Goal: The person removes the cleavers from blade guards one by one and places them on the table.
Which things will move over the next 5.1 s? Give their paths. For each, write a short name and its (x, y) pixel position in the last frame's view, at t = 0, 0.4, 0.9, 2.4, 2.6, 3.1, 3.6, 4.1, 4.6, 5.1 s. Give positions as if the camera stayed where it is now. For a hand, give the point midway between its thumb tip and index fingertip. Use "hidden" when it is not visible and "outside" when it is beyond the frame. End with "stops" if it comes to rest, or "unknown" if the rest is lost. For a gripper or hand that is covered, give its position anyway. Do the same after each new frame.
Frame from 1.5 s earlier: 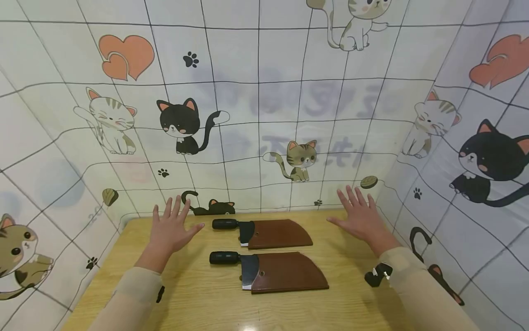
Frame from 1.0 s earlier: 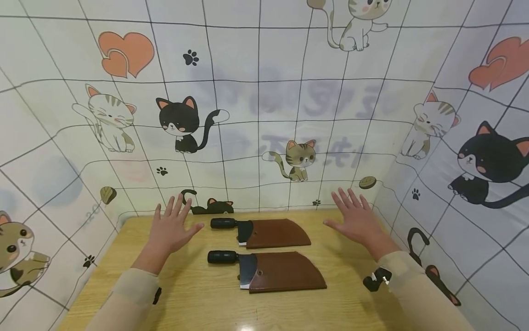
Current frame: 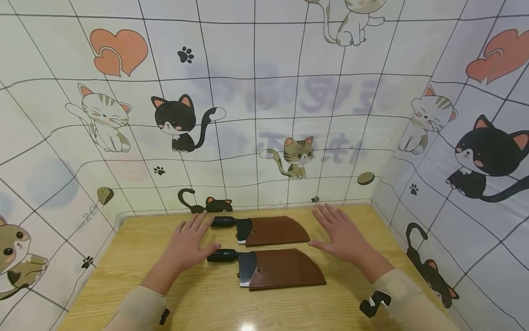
left hand: (219, 232) (223, 235) (227, 238) (237, 256) stops
right hand: (315, 226) (313, 229) (307, 237) (276, 272) (276, 273) (274, 270) stops

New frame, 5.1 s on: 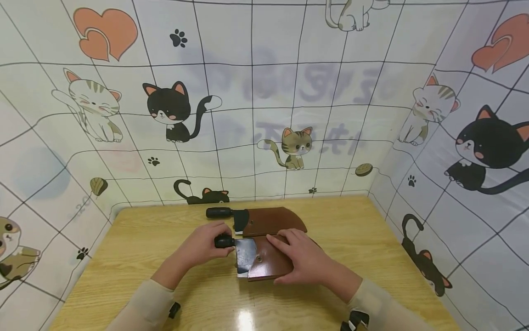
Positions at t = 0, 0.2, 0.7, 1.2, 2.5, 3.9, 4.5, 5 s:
black-handled cleaver: (244, 255) (244, 254) (244, 255) (242, 254) (238, 253) (236, 255) (234, 255) (232, 256)
brown leather blade guard: (279, 259) (280, 259) (280, 259) (282, 258) (289, 258) (291, 259) stops
left hand: (235, 246) (234, 246) (233, 245) (229, 244) (225, 242) (223, 243) (220, 243) (218, 245)
right hand: (273, 260) (273, 260) (272, 260) (276, 259) (284, 258) (286, 260) stops

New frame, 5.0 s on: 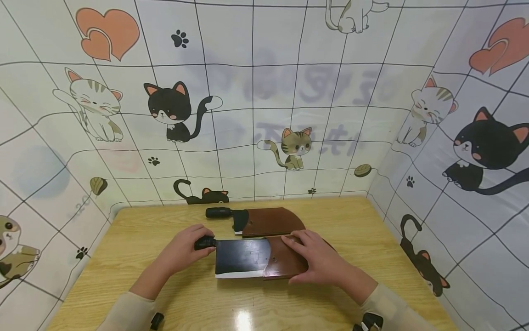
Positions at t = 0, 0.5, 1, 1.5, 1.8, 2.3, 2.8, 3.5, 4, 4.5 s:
black-handled cleaver: (231, 256) (229, 256) (227, 256) (225, 256) (222, 256) (216, 257) (211, 258) (208, 261) stops
brown leather blade guard: (294, 259) (298, 258) (300, 258) (300, 256) (301, 256) (307, 255) (313, 259) (314, 261) (310, 260) (307, 259)
left hand: (218, 245) (214, 245) (212, 247) (210, 247) (208, 247) (200, 247) (196, 248) (194, 251) stops
right hand: (288, 260) (291, 260) (293, 260) (294, 260) (295, 259) (302, 258) (308, 259) (306, 260) (303, 262) (302, 262)

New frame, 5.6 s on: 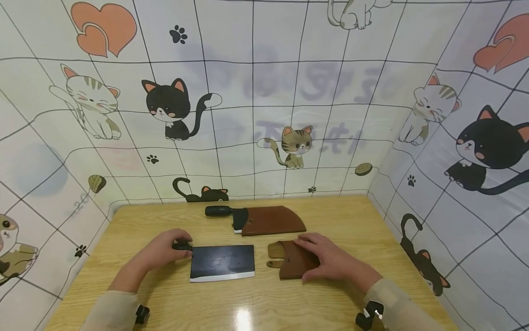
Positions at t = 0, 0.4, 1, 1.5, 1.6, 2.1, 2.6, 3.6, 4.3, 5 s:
left hand: (196, 248) (207, 225) (226, 212) (234, 210) (234, 209) (234, 211) (235, 211) (236, 206) (235, 203) (236, 201)
right hand: (301, 259) (295, 240) (277, 222) (265, 221) (262, 220) (257, 222) (255, 222) (259, 219) (260, 216) (261, 214)

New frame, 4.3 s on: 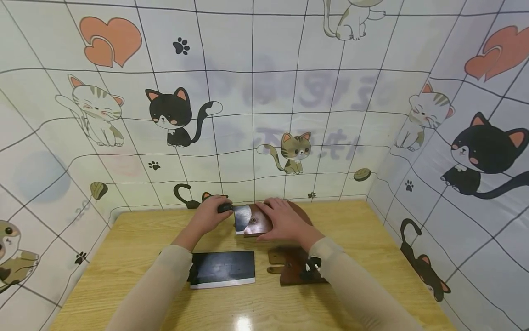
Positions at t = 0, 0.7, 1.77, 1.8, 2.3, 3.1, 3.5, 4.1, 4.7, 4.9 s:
brown leather blade guard: (269, 221) (271, 219) (273, 218) (273, 218) (274, 218) (280, 217) (280, 217) (280, 218) (284, 218) (285, 217)
left hand: (236, 208) (236, 206) (236, 204) (236, 204) (236, 205) (231, 205) (230, 204) (230, 204) (225, 204) (224, 204)
right hand: (260, 221) (261, 219) (263, 218) (263, 218) (263, 218) (269, 218) (269, 218) (269, 218) (273, 217) (274, 218)

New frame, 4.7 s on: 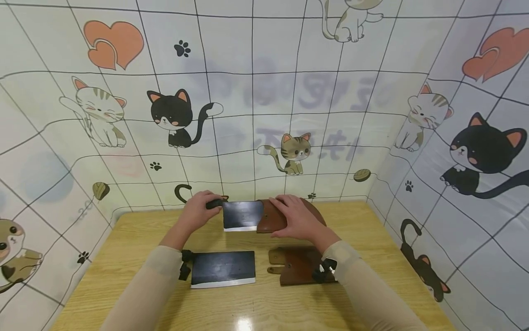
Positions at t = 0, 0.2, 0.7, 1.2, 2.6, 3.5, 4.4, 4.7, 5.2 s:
black-handled cleaver: (236, 214) (236, 214) (234, 215) (231, 216) (228, 216) (217, 218) (211, 222) (212, 225) (214, 227)
brown leather blade guard: (284, 218) (285, 218) (286, 218) (287, 218) (292, 218) (300, 217) (303, 220) (303, 222) (302, 225)
left hand: (225, 204) (225, 204) (223, 205) (219, 206) (216, 207) (204, 209) (198, 214) (200, 216) (202, 218)
right hand: (273, 218) (274, 218) (275, 218) (276, 219) (281, 218) (290, 216) (294, 220) (294, 222) (294, 225)

